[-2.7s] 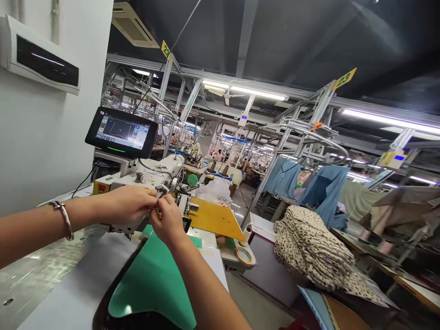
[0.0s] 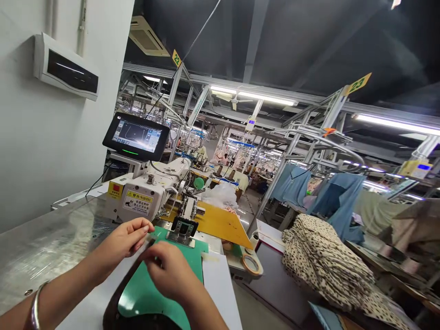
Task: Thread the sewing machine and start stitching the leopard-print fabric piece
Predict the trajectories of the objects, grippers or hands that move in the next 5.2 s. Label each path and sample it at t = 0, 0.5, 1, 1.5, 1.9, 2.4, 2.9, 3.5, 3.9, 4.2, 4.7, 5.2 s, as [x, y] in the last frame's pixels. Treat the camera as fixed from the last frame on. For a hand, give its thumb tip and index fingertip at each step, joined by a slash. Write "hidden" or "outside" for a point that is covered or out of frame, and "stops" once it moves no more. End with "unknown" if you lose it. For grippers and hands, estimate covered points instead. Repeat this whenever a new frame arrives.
thin dark sewing thread: [148, 240] [159, 215] [156, 220] [152, 231] [142, 251] [142, 261] [140, 256] [168, 225] [173, 227] [170, 230] [178, 230] [179, 231]
left hand: [153, 228]/[150, 237] [152, 233]/[152, 241] [138, 248]/[140, 263] [136, 270]/[138, 282] [134, 265]/[138, 273] [137, 283]/[126, 305] [120, 296]/[112, 316] [161, 211]/[167, 213] [162, 205]/[157, 212] [166, 205]/[161, 210] stops
right hand: [152, 258]/[139, 259] [167, 201]/[166, 197] [169, 198]/[165, 196] unknown

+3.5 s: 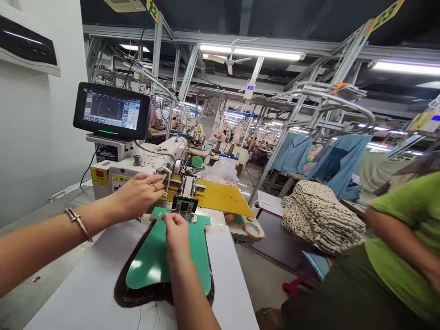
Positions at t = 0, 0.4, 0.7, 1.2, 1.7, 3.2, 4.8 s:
thin dark sewing thread: [164, 205] [170, 206] [167, 210] [175, 209] [176, 209] [171, 210] hidden
left hand: [153, 192]/[161, 194] [155, 187]/[151, 194] [158, 186]/[154, 192] stops
right hand: [166, 213]/[163, 220] [176, 218]/[175, 227] [168, 224]/[170, 233] [184, 220]/[181, 227] [187, 219]/[183, 227] [179, 219]/[179, 230] unknown

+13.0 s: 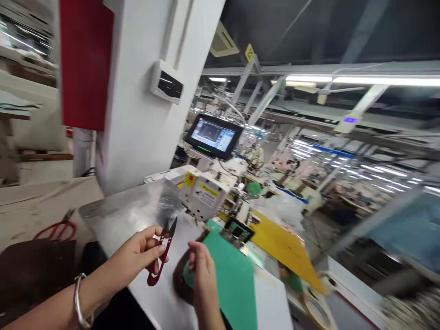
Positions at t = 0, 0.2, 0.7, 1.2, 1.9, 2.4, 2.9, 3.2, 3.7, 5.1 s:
red thread snips: [162, 251] [198, 254] [228, 273] [242, 277] [214, 274] [274, 315] [275, 329] stops
thin dark sewing thread: hidden hidden [227, 246] [210, 249] [211, 247] [207, 227] [216, 229] [214, 220] [214, 222] [217, 228]
left hand: [169, 244]/[166, 244] [207, 255]/[204, 248] [221, 248]/[227, 251] [207, 242]/[203, 253] [211, 240]/[203, 248] [206, 228]/[201, 235] [216, 216]/[210, 223] [220, 214]/[212, 219] [217, 211]/[213, 216] [219, 212]/[221, 222]
right hand: [202, 243]/[187, 246] [207, 247]/[192, 255] [237, 268]/[214, 270] [238, 271]/[229, 273] [211, 271]/[210, 277] [274, 313]/[273, 309] [218, 237]/[212, 235] [208, 222]/[206, 217] [208, 226]/[205, 220] [217, 225]/[215, 229]

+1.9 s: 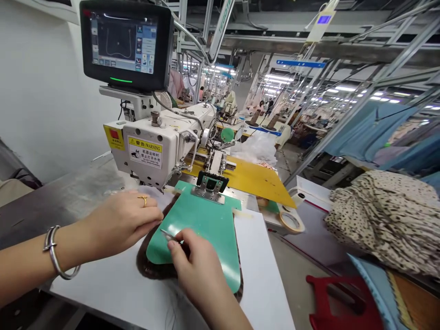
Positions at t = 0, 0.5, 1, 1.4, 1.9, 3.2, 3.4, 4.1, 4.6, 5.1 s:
red thread snips: [179, 244] [253, 247] [255, 258] stops
thin dark sewing thread: [163, 220] [162, 195] [177, 193] [174, 183] [174, 186] [176, 192] [175, 192] [177, 192] [173, 181] [169, 187]
left hand: [158, 213]/[154, 224] [158, 198]/[156, 208] [167, 179]/[163, 190] [174, 175]/[165, 184] [171, 172]/[166, 180] [172, 173]/[172, 185] [174, 172]/[170, 181] [177, 176]/[172, 181] [145, 173]/[160, 171] [102, 214]/[107, 212]
right hand: [175, 244]/[175, 249] [252, 247]/[252, 240] [183, 201]/[177, 200] [171, 187]/[167, 183] [171, 191]/[167, 187] [179, 187]/[178, 193] [179, 188]/[181, 194] [177, 187]/[180, 194] [172, 178]/[170, 181] [168, 184]/[168, 186]

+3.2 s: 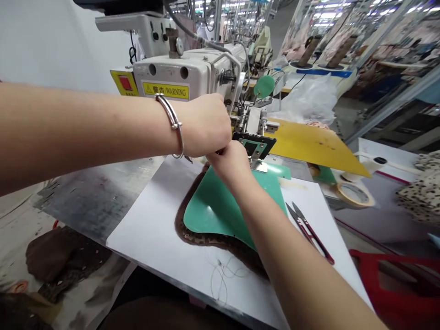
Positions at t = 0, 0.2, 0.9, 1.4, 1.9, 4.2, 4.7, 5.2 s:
thin dark sewing thread: [208, 157] [207, 157] [208, 158] [202, 146] [198, 153] hidden hidden hidden
left hand: [202, 131]/[205, 145] [204, 131]/[201, 143] [208, 136]/[202, 143] [169, 126]/[188, 125] [132, 182]/[136, 180] unknown
right hand: [210, 153]/[209, 159] [209, 154]/[214, 160] [206, 152]/[212, 160] [200, 143]/[198, 146] [197, 150]/[196, 152] outside outside [180, 27]/[181, 56]

